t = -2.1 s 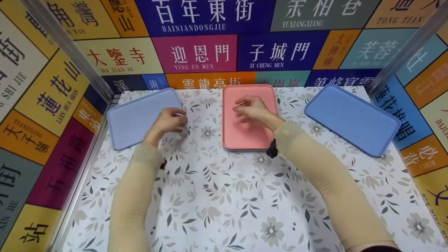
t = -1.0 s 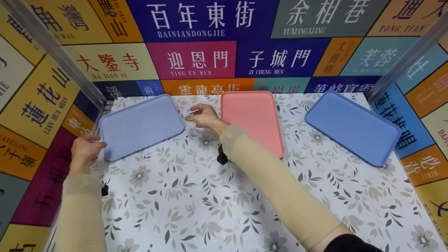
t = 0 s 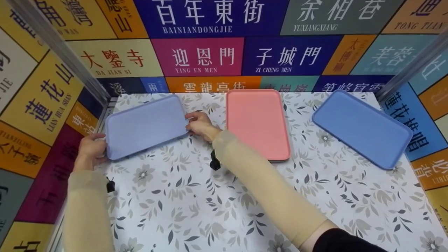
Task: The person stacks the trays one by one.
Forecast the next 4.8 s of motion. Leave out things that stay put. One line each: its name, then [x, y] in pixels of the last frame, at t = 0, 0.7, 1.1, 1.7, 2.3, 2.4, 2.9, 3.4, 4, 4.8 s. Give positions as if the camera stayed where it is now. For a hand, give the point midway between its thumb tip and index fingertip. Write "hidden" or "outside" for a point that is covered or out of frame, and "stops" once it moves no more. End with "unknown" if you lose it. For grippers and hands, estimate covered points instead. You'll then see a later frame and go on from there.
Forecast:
light lavender tray: [147, 127] [150, 126] [153, 122] [169, 116] [176, 117] [176, 117] [185, 120] [187, 129] [200, 127] [235, 118]
left hand: [110, 137] [117, 134] [118, 129] [135, 128] [145, 130] [146, 130] [144, 127] [159, 119] [174, 117] [208, 110]
right hand: [190, 120] [197, 114] [204, 110] [203, 118] [203, 122] [204, 122] [215, 119] [223, 119] [237, 114] [270, 103]

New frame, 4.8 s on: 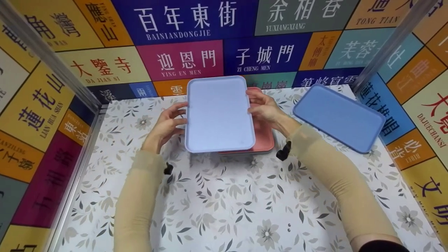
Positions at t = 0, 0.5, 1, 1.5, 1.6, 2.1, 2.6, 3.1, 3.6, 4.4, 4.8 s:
light lavender tray: [219, 114] [240, 116] [244, 118] [241, 119] stops
left hand: [193, 109] [215, 113] [221, 115] [218, 115] [218, 115] [219, 115] [223, 111] [243, 106] [273, 104] [294, 104] [299, 104]
right hand: [251, 99] [269, 103] [271, 106] [270, 106] [270, 106] [271, 111] [276, 112] [303, 111] [341, 114] [382, 132] [379, 134]

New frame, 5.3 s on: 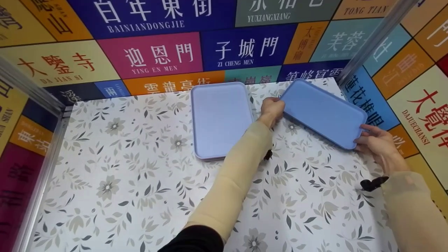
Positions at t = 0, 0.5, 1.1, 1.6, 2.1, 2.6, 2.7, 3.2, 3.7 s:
blue tray: [323, 114] [322, 115] [309, 110] [303, 110] [297, 120] [279, 127] [275, 126] [251, 126] hidden
left hand: [284, 100] [286, 98] [287, 107] [276, 103] [262, 104] [247, 105] [244, 104] [220, 107] unknown
right hand: [358, 130] [361, 129] [350, 128] [350, 126] [343, 118] [315, 119] [310, 121] [284, 118] unknown

